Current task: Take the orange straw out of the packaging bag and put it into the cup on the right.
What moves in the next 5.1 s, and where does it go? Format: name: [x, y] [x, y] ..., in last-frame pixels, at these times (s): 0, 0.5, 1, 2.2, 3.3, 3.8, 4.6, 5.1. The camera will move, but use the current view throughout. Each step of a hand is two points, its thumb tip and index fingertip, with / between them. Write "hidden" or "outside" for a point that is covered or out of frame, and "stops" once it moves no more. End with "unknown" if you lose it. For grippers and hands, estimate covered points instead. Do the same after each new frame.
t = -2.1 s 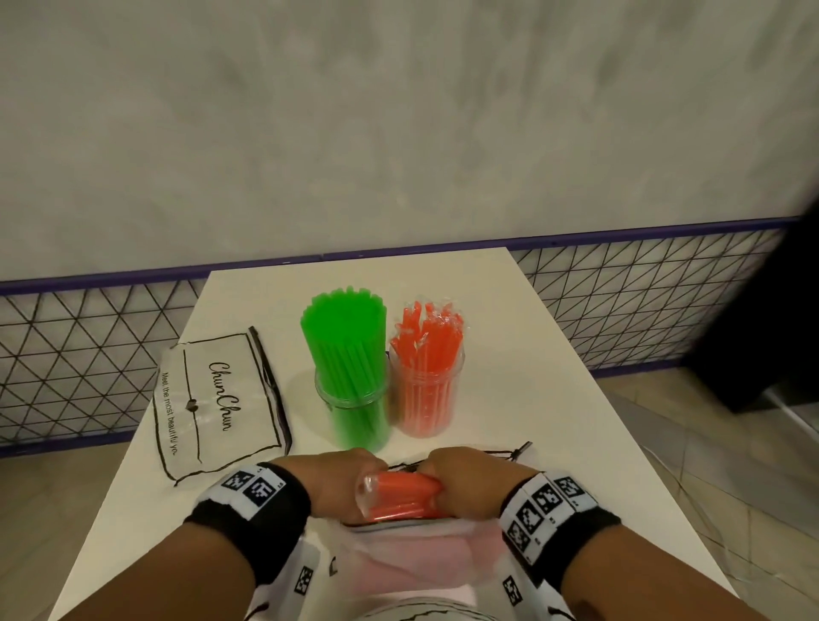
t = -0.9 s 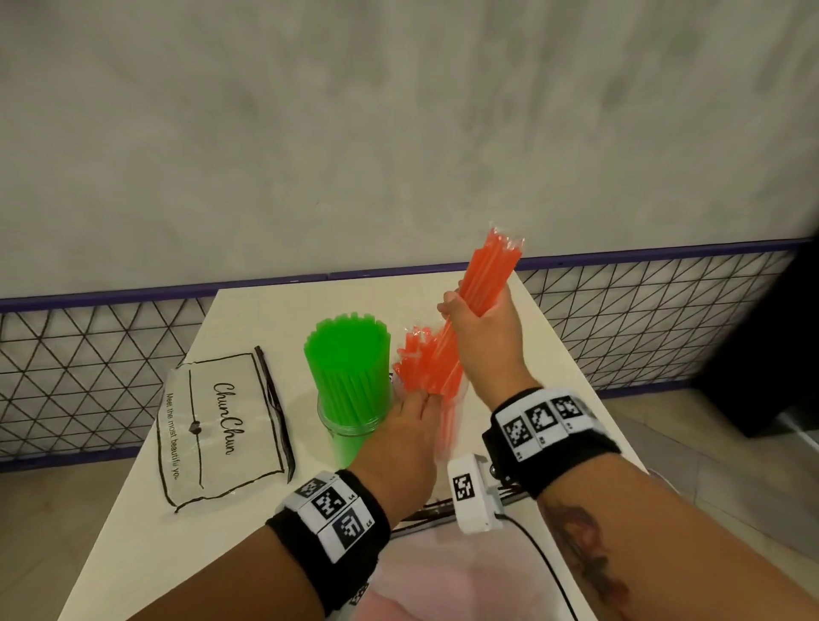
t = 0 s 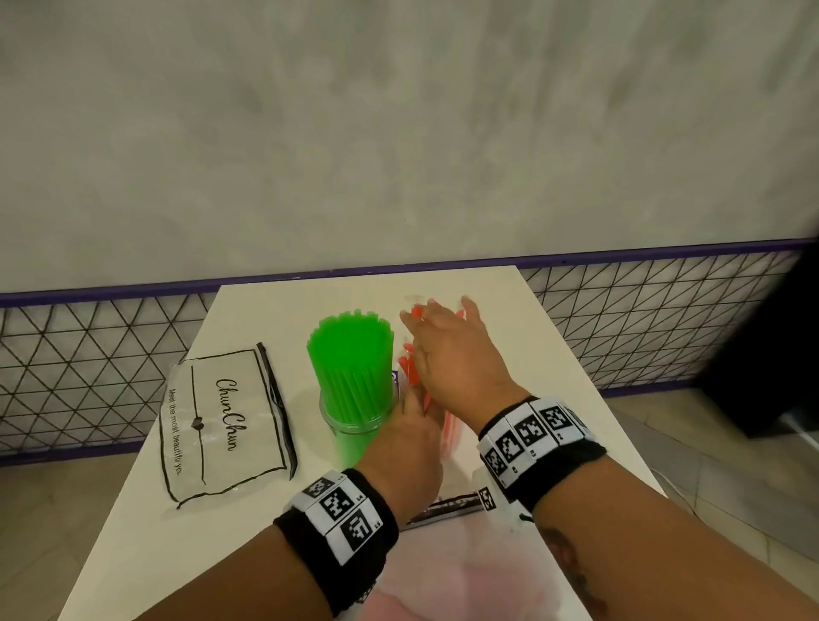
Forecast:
clear cup of orange straws: [444, 416] [449, 425] [442, 401] [442, 401] [433, 386] [437, 393] [444, 393] [425, 382]
frosted ChunChun zip bag (orange straw packaging): [461, 563] [461, 563] [427, 590] [430, 587] [459, 557] stops
bunch of wrapped orange straws: hidden hidden [408, 544] [445, 460] [509, 310] [479, 298] [460, 324] hidden
left hand: [426, 445]/[446, 371] [427, 448]/[438, 377] [412, 555]/[386, 557] [400, 548]/[405, 504] [448, 438]/[452, 376] [435, 436]/[453, 383] [438, 437]/[449, 399] [436, 453]/[448, 390]
right hand: [416, 345]/[401, 312] [405, 366]/[408, 329] [418, 540]/[430, 541] [414, 468]/[408, 436] [498, 289]/[513, 286] [457, 291]/[478, 276] [431, 292]/[484, 228] [427, 360]/[424, 320]

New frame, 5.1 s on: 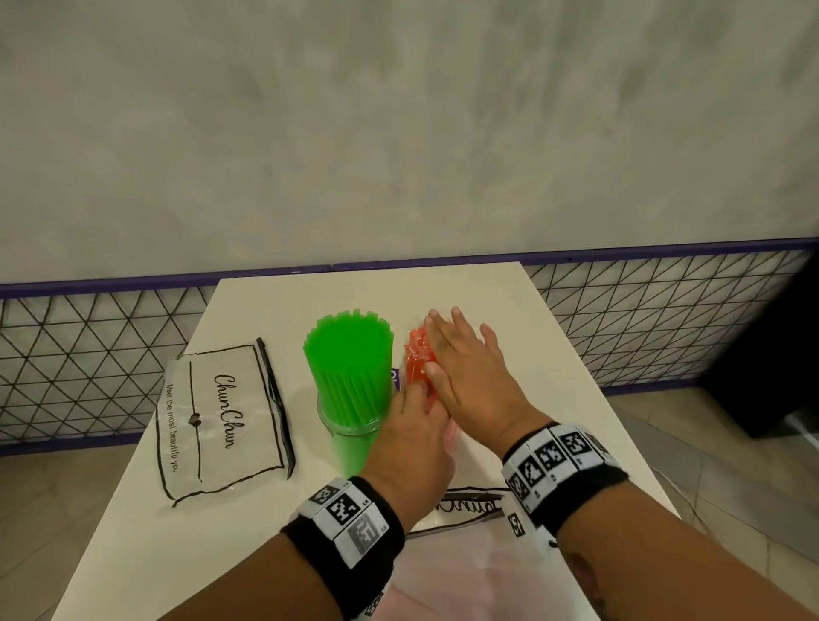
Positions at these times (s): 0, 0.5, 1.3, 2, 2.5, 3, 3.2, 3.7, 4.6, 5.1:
clear cup of orange straws: [426, 384] [427, 390] [440, 400] [440, 400] [445, 394] [454, 386] [476, 401] [474, 421] [472, 442] [475, 441]
frosted ChunChun zip bag (orange straw packaging): [467, 561] [467, 561] [441, 566] [441, 582] [503, 576] stops
bunch of wrapped orange straws: hidden hidden [406, 588] [459, 499] [585, 298] [526, 292] [533, 284] [539, 297] [589, 327] [609, 369]
left hand: [436, 456]/[449, 392] [444, 453]/[461, 427] outside/[383, 538] [372, 576]/[387, 539] [493, 456]/[410, 361] [462, 388]/[400, 340] [475, 385]/[432, 342] [496, 401]/[447, 337] [527, 401]/[502, 342] [487, 366]/[488, 350]
right hand: [428, 361]/[426, 320] [425, 353]/[421, 314] [421, 600]/[421, 585] [438, 501]/[427, 501] [574, 277]/[553, 272] [520, 268]/[505, 266] [525, 263]/[511, 263] [538, 273]/[521, 280] [584, 300]/[577, 303] [614, 339]/[614, 339]

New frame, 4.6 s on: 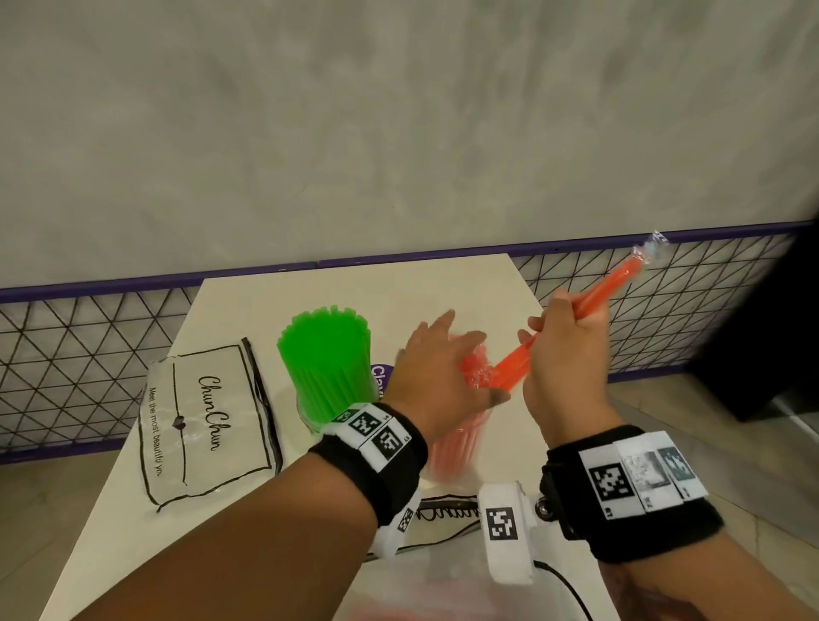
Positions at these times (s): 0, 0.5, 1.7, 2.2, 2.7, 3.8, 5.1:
clear cup of orange straws: [458, 435] [461, 435] [456, 439] [449, 435] [444, 419] stops
frosted ChunChun zip bag (orange straw packaging): [448, 566] [448, 566] [448, 566] [448, 566] [405, 596] [424, 593] [434, 591]
bunch of wrapped orange straws: [569, 316] [591, 358] hidden hidden hidden hidden hidden
bunch of wrapped orange straws: hidden hidden hidden hidden [416, 604] [417, 531] [462, 499]
left hand: [510, 393]/[485, 334] [471, 359]/[471, 343] [469, 368]/[476, 368] [467, 347]/[451, 298] [391, 538]/[378, 545] [404, 544]/[406, 519] [390, 609]/[352, 566]
right hand: [564, 290]/[557, 292] [595, 327]/[595, 328] [446, 318]/[444, 288] [455, 366]/[463, 317] outside/[435, 580] [419, 545]/[420, 536] [422, 459]/[417, 449]

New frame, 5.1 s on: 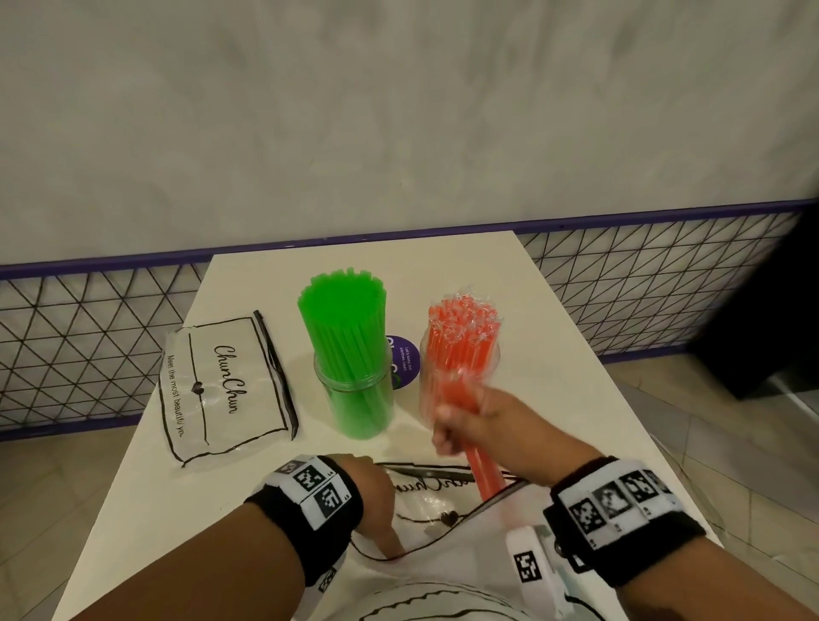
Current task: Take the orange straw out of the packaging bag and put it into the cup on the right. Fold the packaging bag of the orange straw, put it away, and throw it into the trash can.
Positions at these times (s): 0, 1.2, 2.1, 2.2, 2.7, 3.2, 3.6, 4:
clear cup of orange straws: [458, 362] [467, 373] [469, 382] [462, 384] [465, 380] [436, 365] [406, 376] [406, 376]
frosted ChunChun zip bag (orange straw packaging): [448, 531] [478, 525] [478, 525] [478, 525] [478, 525] [437, 528] [412, 537] [445, 395]
bunch of wrapped orange straws: [475, 446] [565, 290] hidden hidden hidden hidden hidden hidden
left hand: [406, 549]/[369, 514] [483, 315]/[456, 303] [475, 314]/[467, 307] [459, 308]/[465, 308] [460, 320]/[463, 310] [449, 476]/[438, 448] [403, 500]/[410, 482] [403, 464]/[346, 335]
right hand: [437, 410]/[432, 401] [590, 216]/[588, 242] [451, 277]/[457, 244] [445, 315]/[455, 278] [445, 331]/[470, 277] [425, 351]/[456, 270] [405, 549]/[401, 453] [445, 395]/[438, 351]

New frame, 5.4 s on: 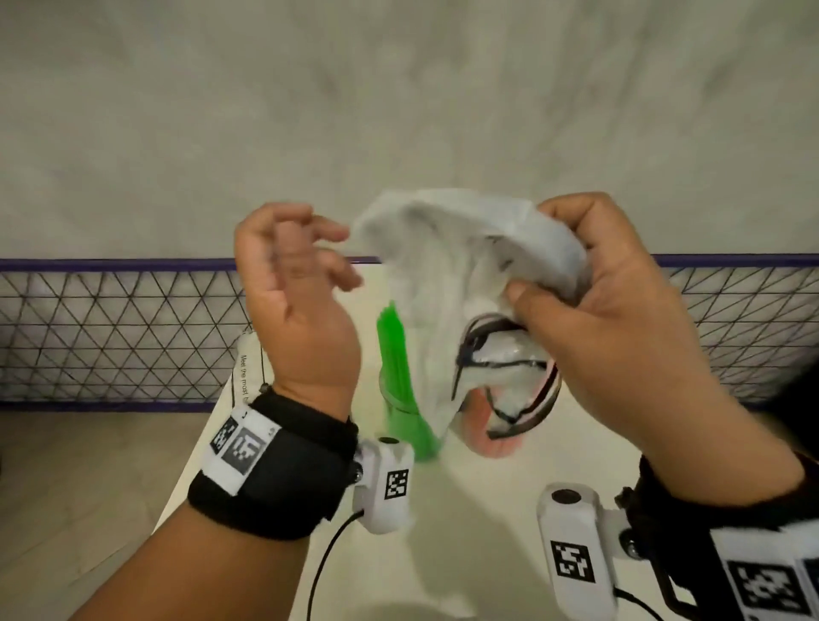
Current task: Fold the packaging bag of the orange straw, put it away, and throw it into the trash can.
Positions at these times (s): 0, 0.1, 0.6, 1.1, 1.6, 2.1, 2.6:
frosted ChunChun zip bag (orange straw packaging): [467, 294] [503, 262] [454, 299] [407, 339] [515, 451] [548, 402] [555, 331]
empty frosted ChunChun zip bag: [248, 371] [248, 371] [295, 393] [406, 555] [479, 378] [534, 421] [554, 323]
left hand: [294, 218]/[310, 217] [281, 293]/[299, 296] [350, 452]/[350, 433] [388, 538]/[456, 530] [485, 246]/[480, 206] [533, 357]/[522, 322] [519, 220]/[467, 227]
right hand: [504, 286]/[524, 238] [532, 260]/[559, 214] [500, 296]/[504, 248] [466, 355]/[429, 303] [472, 395]/[468, 340] [548, 228]/[612, 181] [450, 323]/[468, 312]

